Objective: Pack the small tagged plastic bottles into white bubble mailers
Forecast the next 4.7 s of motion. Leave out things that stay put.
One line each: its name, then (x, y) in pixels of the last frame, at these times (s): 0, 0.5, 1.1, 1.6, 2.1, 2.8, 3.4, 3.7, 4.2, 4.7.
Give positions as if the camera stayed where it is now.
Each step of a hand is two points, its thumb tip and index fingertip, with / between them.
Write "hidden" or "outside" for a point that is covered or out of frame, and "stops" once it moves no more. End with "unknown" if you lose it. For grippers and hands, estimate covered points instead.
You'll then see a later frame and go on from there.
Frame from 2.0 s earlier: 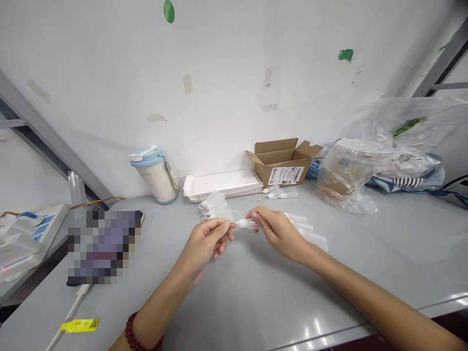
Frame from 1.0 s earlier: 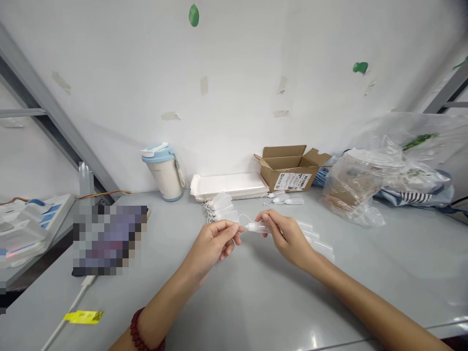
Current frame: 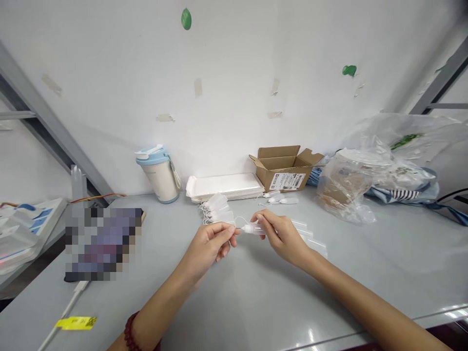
small translucent tagged plastic bottle: (252, 229) (252, 234) (254, 232) (253, 237) (252, 237) (222, 213) (223, 216) (223, 216) hidden hidden
small translucent tagged plastic bottle: (298, 225) (298, 225) (298, 225) (298, 225) (298, 225) (296, 223) (294, 221) (292, 219) (250, 225) (253, 226)
left hand: (235, 226)/(241, 237) (241, 233)/(239, 250) (238, 229)/(240, 237) (243, 236)/(242, 245) (242, 235)/(237, 250) (209, 211)/(210, 220) (210, 214)/(207, 208) (216, 215)/(213, 210) (233, 230)/(234, 219) (234, 228)/(236, 231)
right hand: (259, 216)/(253, 225) (257, 224)/(249, 228) (259, 221)/(251, 226) (256, 224)/(250, 228) (256, 225)/(251, 230) (273, 212)/(272, 213) (295, 221)/(289, 218) (288, 221)/(286, 221) (251, 226)/(241, 227) (253, 222)/(248, 232)

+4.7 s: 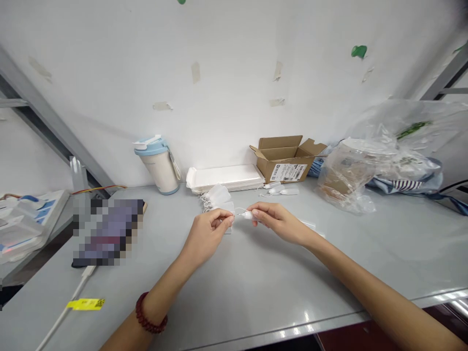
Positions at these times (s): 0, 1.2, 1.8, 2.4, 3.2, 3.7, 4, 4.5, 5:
small translucent tagged plastic bottle: (253, 215) (249, 221) (247, 221) (221, 197) (219, 201) hidden hidden hidden hidden
small translucent tagged plastic bottle: (290, 192) (290, 192) (290, 192) (290, 192) (291, 193) (275, 191) (259, 200) (247, 209) (249, 209)
left hand: (234, 218)/(237, 221) (237, 221)/(237, 227) (238, 226)/(238, 217) (208, 199)/(207, 203) (211, 204)/(208, 205) (216, 202)/(215, 205) (225, 208)/(226, 206) (232, 213)/(232, 218) (229, 210)/(230, 216)
right hand: (253, 212)/(248, 222) (250, 218)/(243, 225) (249, 218)/(241, 224) (267, 198)/(264, 197) (296, 197)/(289, 190) (277, 192)/(270, 188) (262, 201)/(254, 198) (254, 209)/(245, 210) (256, 207)/(246, 209)

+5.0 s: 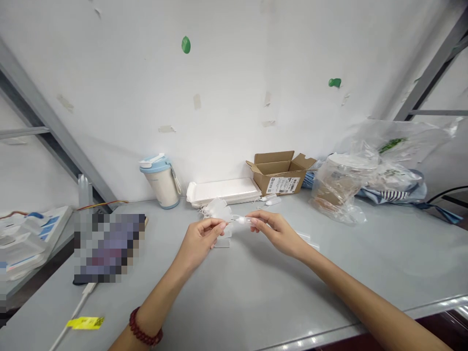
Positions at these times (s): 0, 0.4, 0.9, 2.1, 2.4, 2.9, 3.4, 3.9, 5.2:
small translucent tagged plastic bottle: (245, 221) (244, 224) (242, 225) (244, 226) (244, 228) (245, 230) (243, 228) (225, 223) hidden
small translucent tagged plastic bottle: (273, 202) (273, 202) (273, 202) (273, 202) (273, 202) (273, 202) (273, 202) (273, 202) (248, 218)
left hand: (226, 223)/(228, 228) (227, 223)/(230, 233) (228, 221)/(231, 229) (229, 224)/(232, 234) (231, 229)/(233, 238) (232, 230)/(232, 243) (233, 230)/(232, 234) (214, 221)/(211, 226) (227, 225)/(226, 222)
right hand: (252, 219)/(243, 221) (249, 222)/(240, 225) (249, 224)/(240, 225) (249, 224)/(240, 225) (248, 226)/(239, 231) (247, 228)/(241, 236) (247, 226)/(241, 233) (274, 201)/(271, 197) (258, 214)/(255, 221)

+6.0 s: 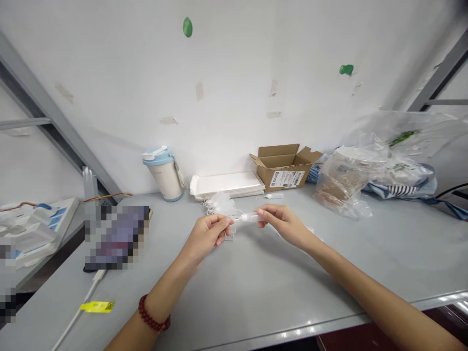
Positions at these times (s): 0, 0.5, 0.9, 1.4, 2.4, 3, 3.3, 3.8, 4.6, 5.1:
right hand: (258, 210)/(257, 223) (257, 211)/(256, 223) (257, 211)/(256, 223) (258, 210)/(257, 223) (256, 215)/(257, 231) (258, 210)/(259, 228) (258, 212)/(256, 226) (261, 208)/(263, 225) (263, 205)/(272, 226) (263, 205)/(272, 226)

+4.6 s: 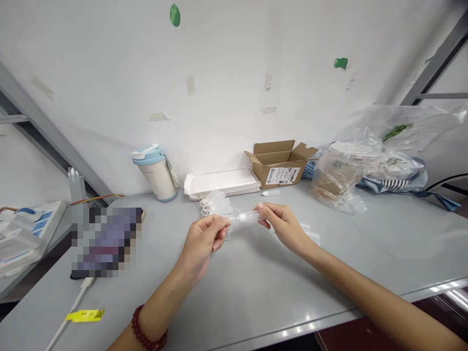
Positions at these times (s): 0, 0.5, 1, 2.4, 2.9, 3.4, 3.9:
small translucent tagged plastic bottle: (249, 216) (249, 217) (249, 218) (252, 220) (245, 226) (228, 241) (224, 245)
left hand: (228, 218)/(224, 234) (228, 218)/(227, 231) (229, 220)/(227, 234) (233, 220)/(238, 233) (234, 226)/(231, 241) (217, 237)/(210, 248) (214, 242)/(203, 255)
right hand: (258, 203)/(269, 224) (258, 203)/(268, 224) (258, 203)/(267, 224) (258, 203)/(257, 221) (250, 215)/(261, 235) (271, 199)/(270, 200) (277, 200)/(269, 192)

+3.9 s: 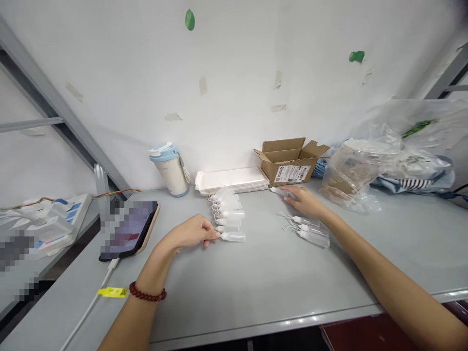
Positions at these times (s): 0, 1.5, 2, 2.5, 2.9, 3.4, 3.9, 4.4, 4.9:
small translucent tagged plastic bottle: (279, 192) (265, 198) (254, 208) (255, 208) (252, 211) (255, 206) (250, 208) stops
left hand: (224, 235)/(214, 246) (234, 235)/(232, 241) (239, 220)/(241, 223) (243, 223)/(244, 227) (245, 223)/(243, 221) (241, 217)/(241, 228) (238, 215)/(235, 229) stops
right hand: (285, 197)/(278, 189) (271, 195)/(269, 193) (264, 201)/(262, 203) (263, 203)/(261, 205) (266, 201)/(263, 208) (268, 198)/(265, 205) (265, 203)/(262, 206) stops

